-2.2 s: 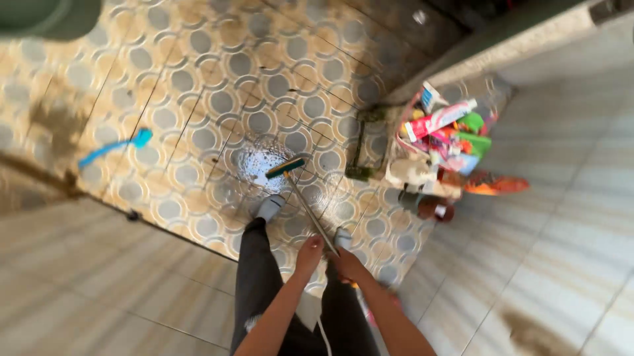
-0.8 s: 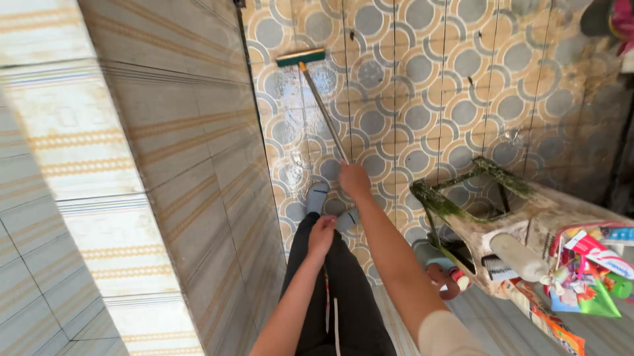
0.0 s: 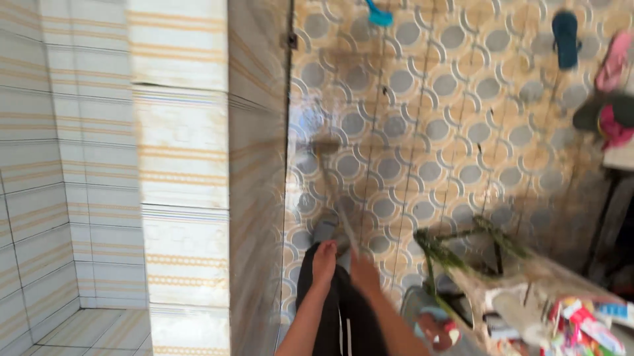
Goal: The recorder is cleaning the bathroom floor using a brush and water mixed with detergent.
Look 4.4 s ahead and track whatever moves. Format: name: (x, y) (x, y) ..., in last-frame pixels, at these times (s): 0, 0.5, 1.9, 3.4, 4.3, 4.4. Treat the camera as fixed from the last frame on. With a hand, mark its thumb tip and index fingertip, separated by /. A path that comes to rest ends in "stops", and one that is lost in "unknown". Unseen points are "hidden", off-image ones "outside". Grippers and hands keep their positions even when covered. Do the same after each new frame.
long-handled green floor brush: (331, 186) (326, 169) (320, 90) (398, 206) (372, 102) (362, 69)
left hand: (332, 243)/(334, 241) (322, 252)/(322, 248) (367, 194)/(367, 190) (384, 246)/(385, 247) (373, 214)/(375, 215) (371, 209)/(373, 209)
right hand: (353, 262)/(354, 244) (354, 234)/(355, 224) (367, 66)/(391, 63) (416, 283)/(418, 273) (389, 176)/(394, 163) (383, 136)/(386, 125)

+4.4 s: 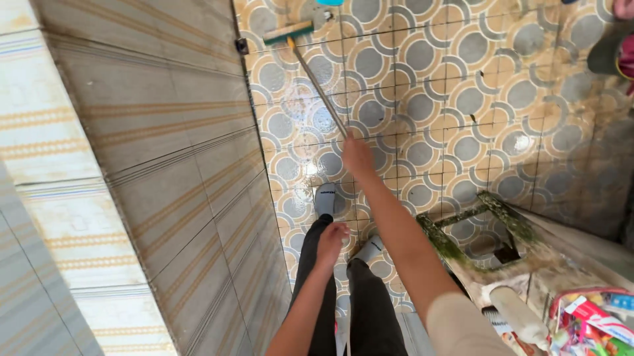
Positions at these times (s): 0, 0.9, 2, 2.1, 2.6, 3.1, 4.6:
long-handled green floor brush: (310, 76) (341, 97) (298, 65) (278, 43) outside (261, 8) outside
left hand: (344, 227)/(347, 224) (343, 222)/(348, 221) (329, 153)/(334, 152) (322, 144)/(327, 143) (283, 105)/(290, 106) (269, 98)/(278, 97) outside
right hand: (348, 144)/(350, 130) (378, 171)/(383, 162) (353, 129)/(351, 115) (330, 98)/(330, 84) (297, 74)/(299, 47) (315, 69)/(318, 61) (333, 25)/(335, 19)

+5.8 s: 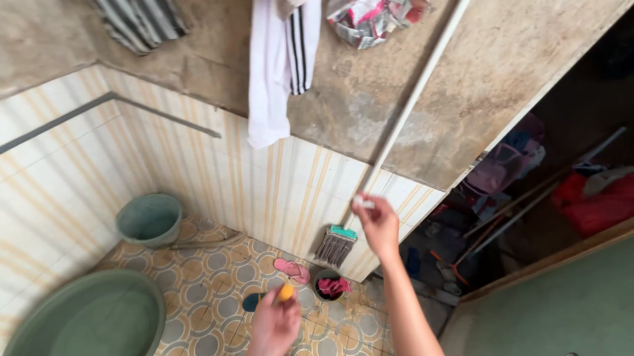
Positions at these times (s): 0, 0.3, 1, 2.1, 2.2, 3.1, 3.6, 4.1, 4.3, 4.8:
long-handled green floor brush: (283, 295) (299, 224) (343, 135) outside outside outside outside outside outside outside
small white scrap: (361, 201) (396, 69) hidden hidden hidden hidden hidden hidden hidden hidden
green door: (565, 302) (565, 302) hidden outside outside (422, 262) stops
left hand: (280, 287)/(289, 292) (302, 211)/(311, 207) (341, 126)/(351, 121) outside outside outside outside outside outside outside
right hand: (358, 207)/(362, 197) (394, 73)/(400, 60) (437, 3)/outside outside outside outside outside outside outside outside

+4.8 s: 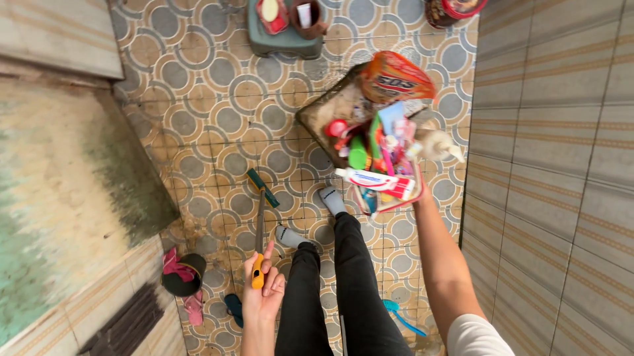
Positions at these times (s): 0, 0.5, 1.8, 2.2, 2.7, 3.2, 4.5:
long-handled green floor brush: (261, 222) (290, 169) (108, 14) outside (264, 31) (308, 24) (240, 36)
dirty stool loaded with toiletries: (376, 138) (467, 135) (446, 142) stops
left hand: (254, 255)/(272, 243) (278, 206)/(296, 199) (121, 44)/(155, 47) (158, 23)/(188, 34) (287, 98)/(288, 104) (325, 87)/(332, 93) (233, 102)/(260, 130)
right hand: (409, 154)/(393, 149) (502, 158)/(481, 146) (251, 64)/(256, 61) (274, 56)/(280, 56) (269, 70)/(265, 83) (321, 68)/(325, 73) (244, 76)/(249, 87)

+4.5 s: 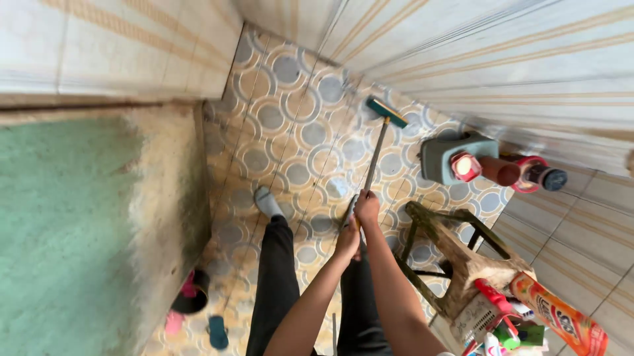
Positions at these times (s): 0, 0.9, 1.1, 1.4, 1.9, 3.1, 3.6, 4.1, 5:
long-handled green floor brush: (376, 156) (384, 350) outside outside outside outside outside outside outside
left hand: (353, 212)/(360, 237) outside outside outside outside outside outside outside outside
right hand: (364, 186)/(360, 193) outside outside outside outside outside outside outside outside

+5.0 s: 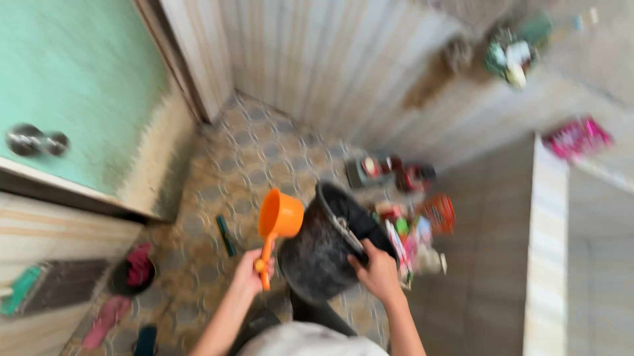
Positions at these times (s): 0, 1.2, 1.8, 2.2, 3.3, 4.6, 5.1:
long-handled green floor brush: (236, 247) (238, 141) (254, 188) (262, 224) (290, 306) (347, 283) (377, 224)
orange water dipper: (279, 220) (259, 130) (271, 165) (279, 197) (304, 273) (339, 246) (375, 195)
black bucket: (332, 244) (323, 99) (338, 159) (357, 176) outside hidden hidden
left hand: (265, 249)/(273, 245) (255, 149)/(262, 146) (270, 188)/(274, 182) (278, 221)/(283, 214) (290, 291)/(303, 284) (336, 276)/(343, 273) (380, 218)/(388, 217)
right hand: (353, 259)/(362, 250) (293, 90)/(304, 84) (332, 166)/(342, 154) (358, 216)/(361, 207) outside (561, 345)/(575, 330) (573, 209)/(582, 204)

